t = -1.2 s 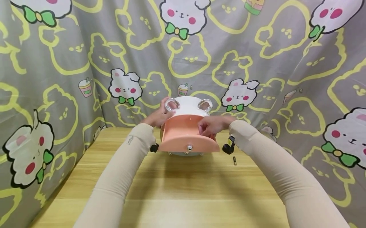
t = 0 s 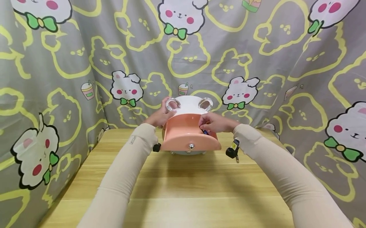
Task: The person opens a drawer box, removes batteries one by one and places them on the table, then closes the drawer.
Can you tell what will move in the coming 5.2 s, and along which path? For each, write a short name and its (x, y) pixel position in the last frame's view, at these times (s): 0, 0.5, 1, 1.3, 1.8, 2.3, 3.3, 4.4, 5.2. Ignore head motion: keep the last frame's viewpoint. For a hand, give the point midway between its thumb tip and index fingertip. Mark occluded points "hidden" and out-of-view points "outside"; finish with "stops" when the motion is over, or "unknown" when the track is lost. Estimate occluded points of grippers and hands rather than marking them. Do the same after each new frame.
blue battery: (205, 132) (206, 131) (212, 128) (212, 128) (214, 127) (218, 129) (224, 135) (228, 145) (230, 151)
right hand: (201, 128) (201, 126) (207, 124) (208, 125) (212, 125) (215, 128) (223, 134) (228, 148) (229, 154)

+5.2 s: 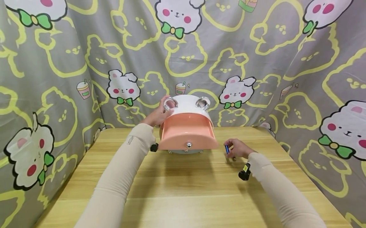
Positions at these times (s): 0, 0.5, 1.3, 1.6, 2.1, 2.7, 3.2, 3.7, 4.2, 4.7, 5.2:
right hand: (227, 152) (228, 154) (227, 157) (226, 158) (224, 154) (218, 153) (206, 165) (195, 158) (190, 151) (190, 148) (190, 143)

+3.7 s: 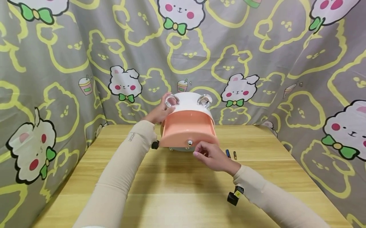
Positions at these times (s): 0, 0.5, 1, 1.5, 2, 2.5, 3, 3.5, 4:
pink drawer with silver knob: (189, 131) (189, 131) (189, 129) (189, 127) (188, 124) (188, 122) stops
right hand: (195, 156) (191, 149) (191, 146) (192, 141) (190, 136) (189, 133) (189, 130) stops

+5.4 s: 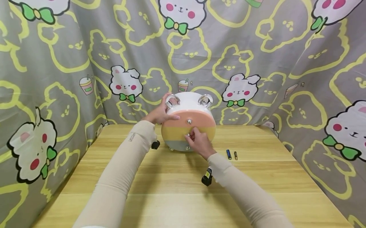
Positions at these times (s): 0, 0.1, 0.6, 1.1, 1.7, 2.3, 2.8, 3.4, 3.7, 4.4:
yellow drawer with silver knob: (188, 134) (188, 134) (188, 134) (188, 135) (188, 137) (188, 138) (188, 140) (189, 142) (190, 143) (189, 146)
right hand: (188, 137) (187, 136) (187, 135) (187, 137) (187, 141) (188, 144) (188, 148) (190, 151) (190, 153) (189, 158)

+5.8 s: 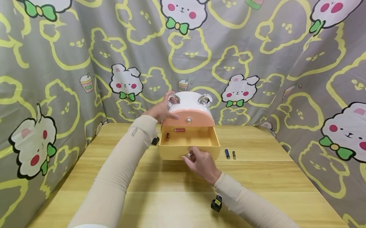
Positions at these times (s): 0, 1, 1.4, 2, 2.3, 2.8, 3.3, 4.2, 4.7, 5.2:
right hand: (187, 156) (188, 159) (187, 158) (190, 146) (189, 142) (187, 144) (185, 138) (184, 138) (185, 139) (185, 141)

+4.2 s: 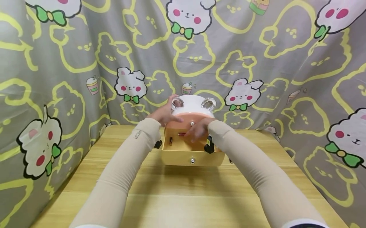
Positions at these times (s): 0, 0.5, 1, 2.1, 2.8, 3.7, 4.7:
red battery: (183, 134) (183, 134) (183, 134) (182, 135) (181, 140) (179, 141) hidden
right hand: (188, 141) (189, 142) (189, 144) (187, 145) (186, 148) (180, 147) (197, 150)

